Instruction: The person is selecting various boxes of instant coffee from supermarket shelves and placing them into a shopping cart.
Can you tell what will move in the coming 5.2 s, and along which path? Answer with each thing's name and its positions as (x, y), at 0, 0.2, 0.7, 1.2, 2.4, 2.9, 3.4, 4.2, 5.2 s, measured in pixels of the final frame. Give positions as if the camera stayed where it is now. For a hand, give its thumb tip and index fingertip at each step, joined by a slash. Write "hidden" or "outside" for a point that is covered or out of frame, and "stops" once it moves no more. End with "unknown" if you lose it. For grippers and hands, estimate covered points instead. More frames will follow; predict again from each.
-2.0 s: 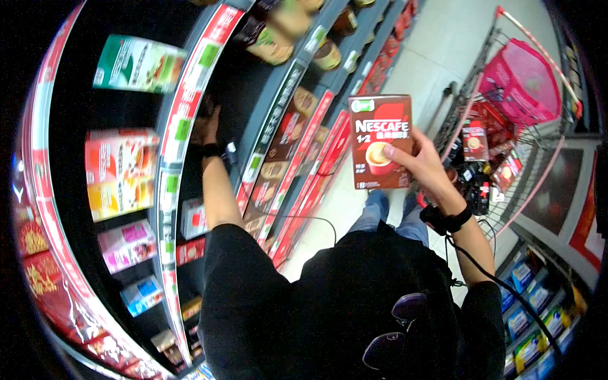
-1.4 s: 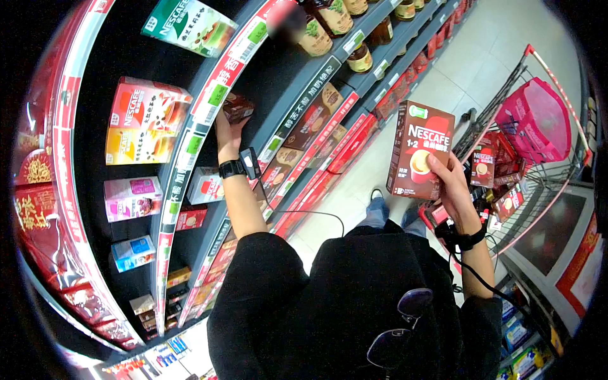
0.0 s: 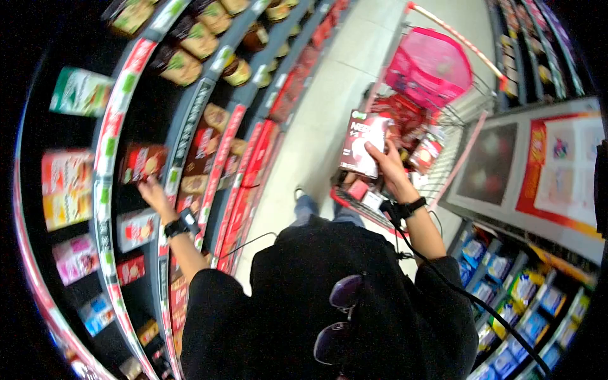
shopping cart with red trim: (418, 123) (418, 123) (418, 123) (418, 106) (417, 118) (419, 139) (427, 144) (435, 141) (385, 175)
small red-brown Nescafe 1+2 box: (366, 144) (402, 157) (393, 137) stops
left hand: (149, 174)/(148, 176) (160, 185)/(140, 189) (319, 135)/(319, 124) (352, 166)/(350, 154) (350, 183)/(347, 177) (347, 218)/(343, 205) (365, 227)/(364, 221) (381, 213)/(376, 208) (441, 232)/(439, 227)
right hand: (369, 145)/(375, 136) (409, 154)/(407, 153) (417, 125)/(419, 110) (432, 192)/(442, 184) (431, 193)/(440, 182) (431, 220)/(446, 206) (441, 224)/(456, 210) (451, 209)/(461, 193) (449, 200)/(451, 194)

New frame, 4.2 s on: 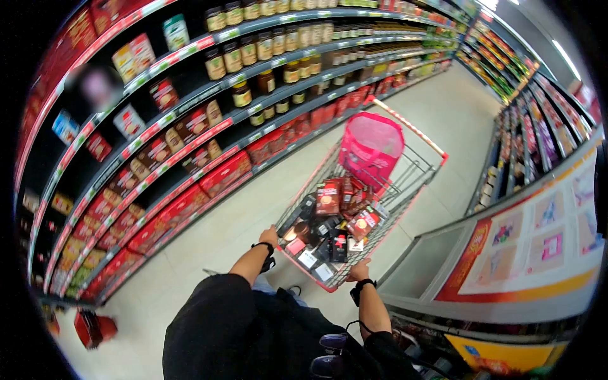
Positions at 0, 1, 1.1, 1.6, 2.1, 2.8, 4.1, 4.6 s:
shopping cart with red trim: (353, 204) (306, 218) (302, 225) (367, 182) (340, 202) (332, 203) (343, 200) (343, 200)
second large brown Nescafe box: (161, 149) (161, 149) (161, 149) (161, 149) (161, 149) (161, 149) (161, 149) (178, 147)
left hand: (275, 233)/(273, 229) (321, 269)/(320, 264) (324, 273)/(323, 268) (314, 299)/(313, 294) (198, 353)/(196, 346) (172, 320)/(173, 316) (183, 124)/(176, 120) (183, 131)/(175, 127)
right hand: (348, 267)/(367, 260) (352, 265)/(359, 263) (352, 265)/(359, 262) (345, 268)/(357, 259) (289, 279)/(291, 264) (270, 264)/(271, 256) (218, 166)/(219, 163) (193, 129)/(190, 115)

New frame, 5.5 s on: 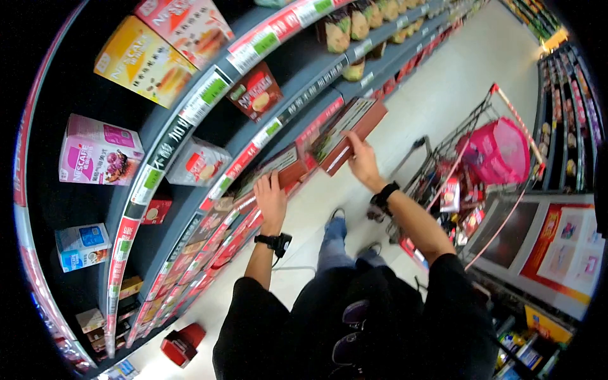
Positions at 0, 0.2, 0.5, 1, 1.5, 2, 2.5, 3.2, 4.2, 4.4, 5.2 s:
shopping cart with red trim: (475, 180) (475, 180) (475, 180) (475, 180) (475, 180) (469, 206) (454, 221) (393, 298) (258, 333) stops
large brown Nescafe box: (348, 135) (386, 162) (429, 210) (494, 238) (477, 229) (453, 223) stops
second large brown Nescafe box: (274, 178) (306, 194) (348, 228) (444, 234) (438, 229) (411, 215) stops
large red Nescafe box: (182, 256) (182, 256) (182, 256) (182, 256) (182, 256) (182, 256) (182, 256) (182, 256) (188, 247) (187, 254) (248, 324)
left hand: (280, 188)/(276, 171) (312, 212)/(311, 193) (365, 254)/(359, 238) (471, 246)/(466, 224) (442, 231)/(441, 215) (410, 249)/(411, 241) (392, 258)/(392, 256) (317, 336)/(320, 326) (178, 269)/(169, 260) (173, 275)/(167, 267) (221, 347)/(222, 348)
right hand: (355, 153)/(346, 133) (397, 186)/(393, 163) (452, 240)/(452, 221) (494, 257)/(499, 251) (478, 252)/(483, 240) (435, 284)/(435, 278) (421, 292)/(419, 286) (363, 349)/(364, 343) (204, 310)/(199, 303) (214, 299)/(212, 292) (263, 361)/(277, 345)

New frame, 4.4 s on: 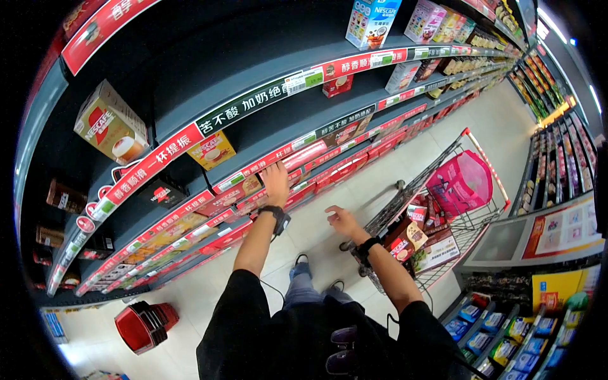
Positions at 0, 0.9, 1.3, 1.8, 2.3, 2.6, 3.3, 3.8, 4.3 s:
shopping cart with red trim: (435, 214) (435, 214) (435, 214) (435, 237) (409, 242) (395, 244) (356, 278) (325, 291) (325, 276)
large red Nescafe box: (290, 165) (365, 250) (424, 242) (320, 282) stops
left hand: (282, 175)/(279, 162) (360, 264)/(379, 255) (412, 245)/(423, 238) (351, 273)/(355, 263) (341, 273)/(343, 266) (333, 278)/(337, 268) (262, 326)/(272, 315) (226, 338)/(234, 330) (137, 256)/(128, 241)
right hand: (329, 217)/(326, 210) (414, 268)/(411, 257) (445, 264)/(453, 259) (423, 259)/(430, 247) (365, 312)/(371, 303) (359, 311)/(362, 308) (305, 348)/(310, 347) (274, 360)/(278, 357) (259, 353)/(264, 347)

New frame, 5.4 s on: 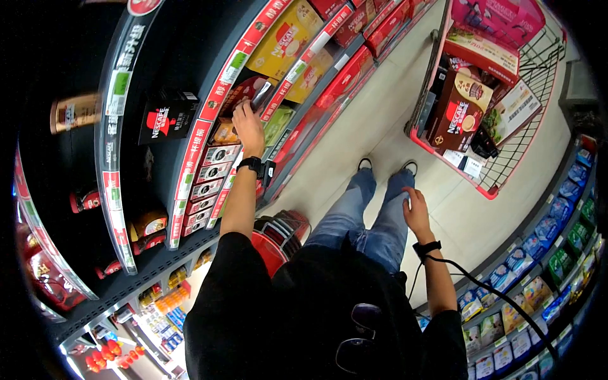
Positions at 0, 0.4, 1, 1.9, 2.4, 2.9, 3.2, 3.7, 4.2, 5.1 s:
shopping cart with red trim: (489, 95) (489, 95) (489, 95) (495, 84) (475, 108) (468, 121) (454, 132) (453, 127) (462, 132) (462, 132)
small orange coffee pack: (261, 96) (284, 99) (508, 113) (448, 178) stops
second small orange coffee pack: (245, 114) (266, 117) (444, 121) (465, 164) stops
white and red Nescafe black coffee box: (221, 154) (221, 154) (221, 154) (221, 154) (221, 154) (221, 154) (222, 152) (214, 160) (258, 220) (453, 226)
second white and red Nescafe black coffee box: (213, 172) (213, 172) (213, 172) (213, 172) (213, 172) (213, 172) (211, 173) (202, 181) (233, 237) (402, 230)
left hand: (256, 112)/(249, 99) (264, 129)/(260, 113) (477, 101)/(471, 74) (420, 173)/(429, 158) (355, 203)/(364, 189) (210, 177)/(198, 166) (212, 166)/(204, 161) (204, 182)/(197, 172) (234, 240)/(223, 225) (419, 207)/(419, 188)
right hand: (407, 201)/(406, 189) (426, 186)/(423, 178) (518, 132)/(522, 130) (465, 206)/(472, 203) (421, 226)/(424, 221) (373, 237)/(374, 218) (298, 241)/(289, 228) (271, 244)/(261, 231) (253, 238)/(245, 221) (456, 258)/(468, 232)

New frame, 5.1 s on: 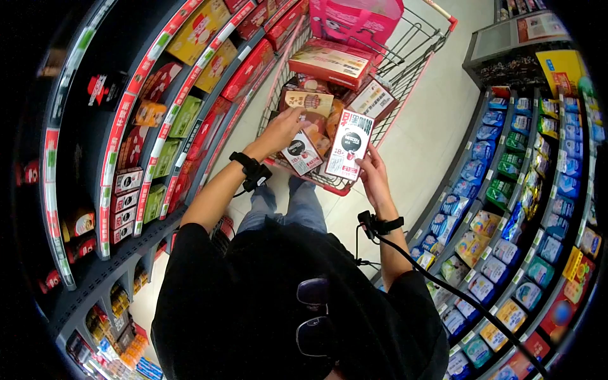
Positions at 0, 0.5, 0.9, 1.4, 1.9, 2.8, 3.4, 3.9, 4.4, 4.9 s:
white and red Nescafe black coffee box: (350, 144) (344, 143) (344, 156) (344, 163) stops
third white and red Nescafe black coffee box: (125, 200) (125, 200) (125, 200) (125, 200) (125, 200) (126, 209) (177, 218) (302, 234) (359, 157) (353, 104)
fourth white and red Nescafe black coffee box: (123, 218) (123, 218) (123, 218) (123, 218) (123, 218) (128, 227) (165, 252) (244, 240) (282, 155) (318, 137)
left hand: (308, 124)/(305, 112) (292, 148)/(303, 135) (293, 162)/(299, 147) (149, 213)/(138, 205) (126, 226)/(116, 223) (132, 243)/(122, 237) (157, 262)/(148, 261) (227, 256)/(215, 242) (272, 167)/(252, 147) (309, 137)/(301, 117)
right hand: (358, 160)/(363, 141) (352, 157)/(366, 132) (346, 171)/(345, 149) (201, 206)/(189, 199) (126, 220)/(110, 208) (129, 217)/(114, 211) (176, 232)/(165, 213) (305, 237)/(312, 217) (366, 169)/(387, 150) (371, 127)/(371, 105)

